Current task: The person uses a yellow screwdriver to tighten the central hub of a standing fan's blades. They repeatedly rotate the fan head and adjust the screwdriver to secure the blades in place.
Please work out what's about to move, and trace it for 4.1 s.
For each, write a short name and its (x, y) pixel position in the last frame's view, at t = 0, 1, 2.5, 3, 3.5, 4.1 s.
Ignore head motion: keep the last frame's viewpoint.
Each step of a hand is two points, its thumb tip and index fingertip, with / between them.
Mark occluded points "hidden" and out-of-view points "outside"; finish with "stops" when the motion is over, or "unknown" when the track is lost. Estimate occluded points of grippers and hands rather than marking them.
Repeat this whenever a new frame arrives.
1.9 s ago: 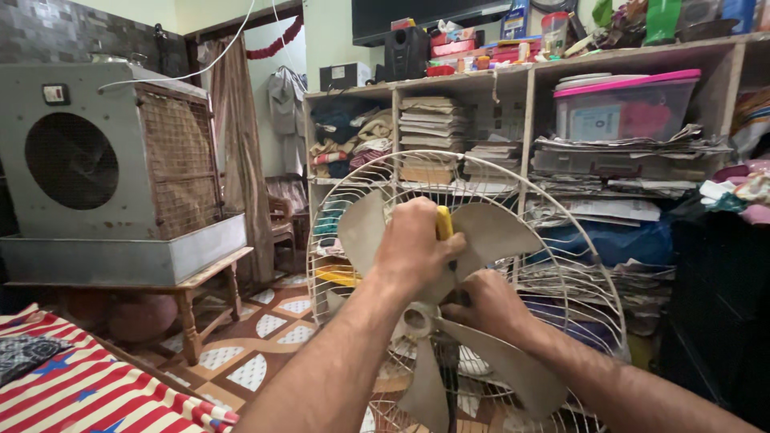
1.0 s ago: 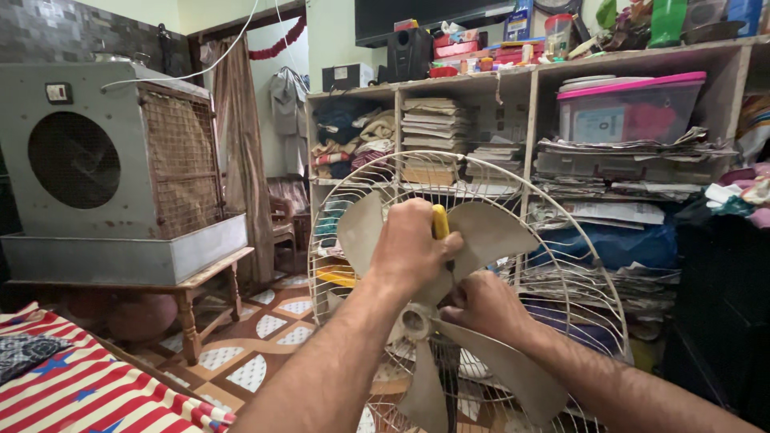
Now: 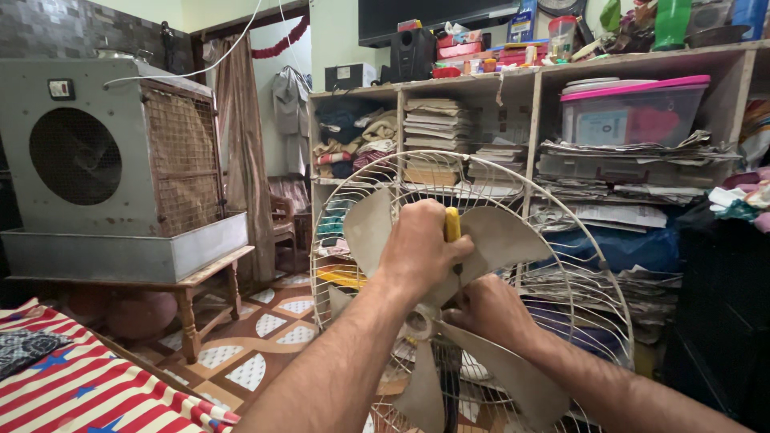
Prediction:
yellow-handled screwdriver: (452, 230) (452, 209) (486, 228) (508, 249) (526, 266) outside
grey five-blade fan propeller: (417, 324) (417, 307) (434, 352) stops
left hand: (470, 243)/(449, 230) (464, 236)/(443, 221) (475, 261)/(442, 224) (440, 250)/(396, 190) (463, 298)/(426, 234) outside/(396, 402)
right hand: (451, 317)/(457, 306) (442, 311)/(444, 302) (496, 229)/(491, 218) (525, 203)/(529, 200) (505, 296)/(520, 278) outside

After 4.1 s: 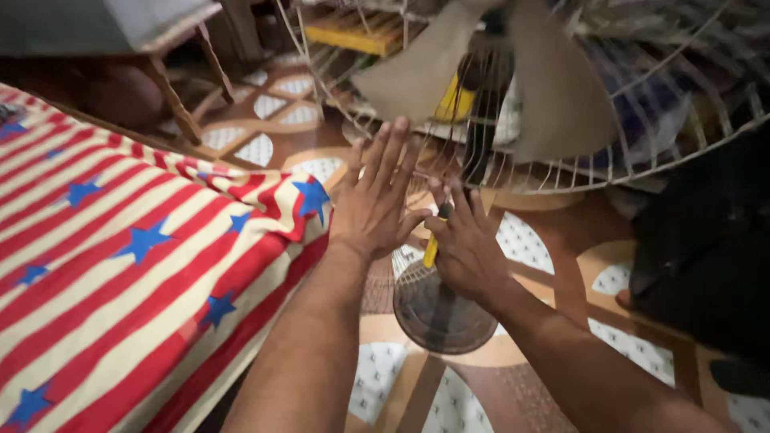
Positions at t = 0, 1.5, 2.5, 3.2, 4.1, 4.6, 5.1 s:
yellow-handled screwdriver: (432, 248) (437, 331) (432, 336) (437, 338) (437, 329) stops
left hand: (430, 212)/(409, 138) (417, 299)/(405, 267) (392, 285)/(382, 284) (317, 266)/(298, 263) (332, 262)/(321, 257) (361, 278)/(358, 273) (395, 301)/(393, 300)
right hand: (434, 241)/(429, 222) (433, 344)/(436, 318) (427, 350)/(432, 320) (428, 347)/(436, 322) (430, 339)/(437, 313) stops

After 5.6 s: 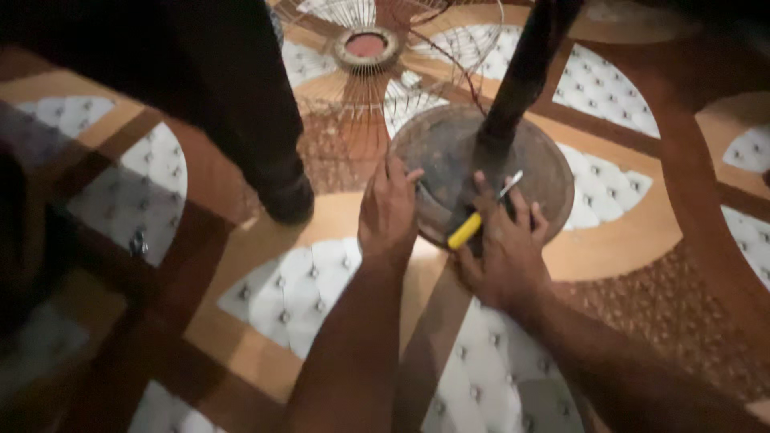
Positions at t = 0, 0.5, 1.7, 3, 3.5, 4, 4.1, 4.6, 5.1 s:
yellow-handled screwdriver: (468, 227) (456, 225) (474, 111) hidden hidden outside outside outside outside
left hand: (418, 173)/(403, 168) (419, 199)/(407, 189) (442, 58)/(432, 88) unknown
right hand: (459, 249)/(481, 185) (455, 242)/(472, 193) (471, 131)/(472, 95) unknown

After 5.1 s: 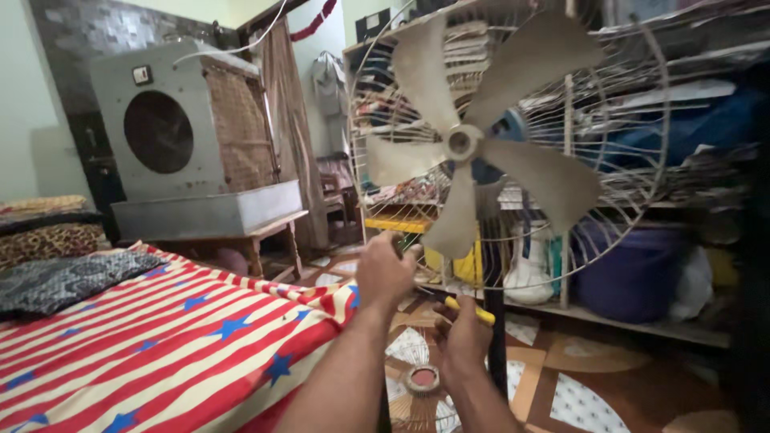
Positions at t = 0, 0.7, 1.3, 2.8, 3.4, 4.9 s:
yellow-handled screwdriver: (472, 310) (556, 227) (528, 164) (562, 169) (549, 171) (532, 172)
grey five-blade fan propeller: (461, 142) (461, 142) (447, 133) (455, 130) (467, 122) (455, 123)
left hand: (417, 244)/(396, 235) (461, 225)/(447, 215) (486, 243)/(435, 209) (453, 204)/(430, 176) (469, 153)/(443, 107) (471, 190)/(416, 152)
right hand: (462, 297)/(452, 300) (562, 220)/(554, 220) (525, 157)/(520, 158) (546, 168)/(550, 147) (535, 167)/(533, 157) (521, 164)/(526, 156)

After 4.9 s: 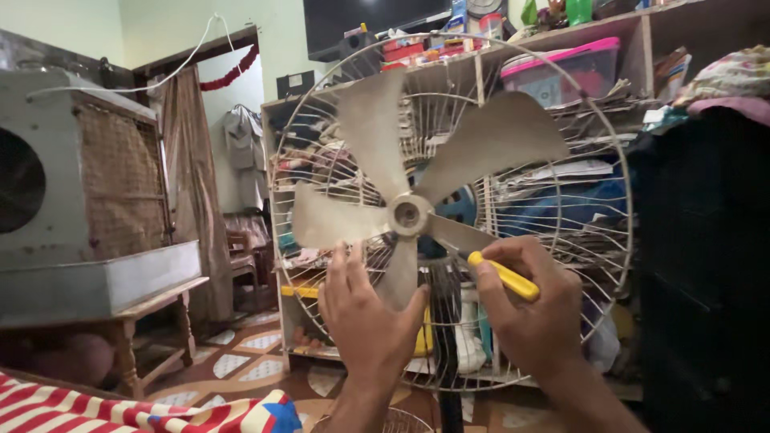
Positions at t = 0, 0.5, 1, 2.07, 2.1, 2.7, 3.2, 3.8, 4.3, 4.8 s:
yellow-handled screwdriver: (500, 274) (467, 277) (477, 269) (491, 250) (496, 236) (430, 121) (416, 127) (412, 137) (404, 137) (414, 141)
grey five-blade fan propeller: (408, 214) (417, 210) (419, 210) (421, 216) (423, 216) (413, 212) (411, 213) (412, 207) (417, 201) (423, 195)
left hand: (423, 287)/(355, 241) (433, 299)/(382, 268) (460, 302)/(405, 278) (368, 284)/(344, 251) (367, 281)/(341, 244) (390, 157)/(354, 133) (389, 168)/(350, 138) (395, 171)/(351, 139) (399, 177)/(353, 148) (401, 178)/(369, 153)
right hand: (487, 264)/(491, 254) (455, 275)/(460, 260) (464, 267)/(472, 248) (476, 245)/(489, 234) (478, 232)/(492, 220) (414, 137)/(437, 130) (410, 141)/(432, 121) (406, 155)/(426, 131) (401, 157)/(412, 140) (415, 156)/(425, 148)

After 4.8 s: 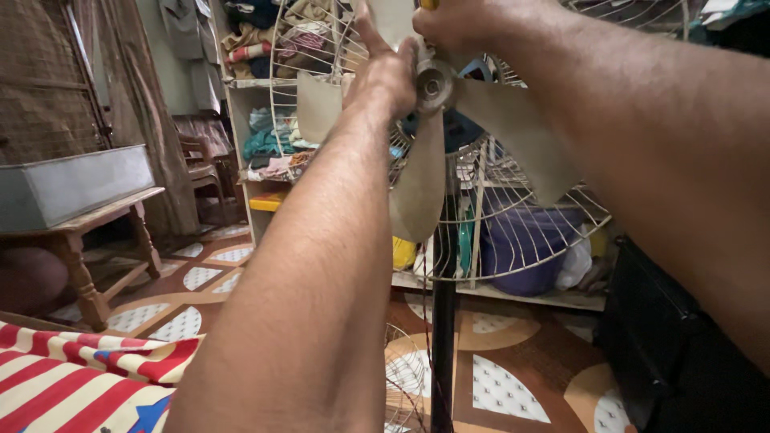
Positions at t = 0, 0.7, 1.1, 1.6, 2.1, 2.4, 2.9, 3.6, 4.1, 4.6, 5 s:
yellow-handled screwdriver: (427, 6) outside outside outside outside (408, 1) (407, 2) (411, 13) (418, 17) (436, 29) (436, 30)
grey five-blade fan propeller: (432, 85) (433, 85) (433, 87) (433, 87) (434, 88) (436, 91) (431, 90) (439, 98) (441, 107) (451, 110) (450, 115)
left hand: (406, 60)/(365, 23) (409, 49)/(349, 7) (407, 50)/(349, 11) (409, 49)/(348, 8) (409, 54)/(350, 10) (409, 53)/(350, 8) (413, 54)/(355, 11) (413, 63)/(362, 23) (428, 106)/(402, 34) (430, 112)/(423, 33) (422, 87)/(413, 68)
right hand: (428, 28)/(439, 20) (418, 20)/(429, 3) (413, 19)/(428, 1) (411, 24)/(427, 5) (410, 25)/(426, 5) (409, 26)/(425, 9) (407, 27)/(423, 7) (410, 34)/(428, 17) (414, 42)/(433, 32) (428, 42)/(449, 31) (425, 44)/(449, 37)

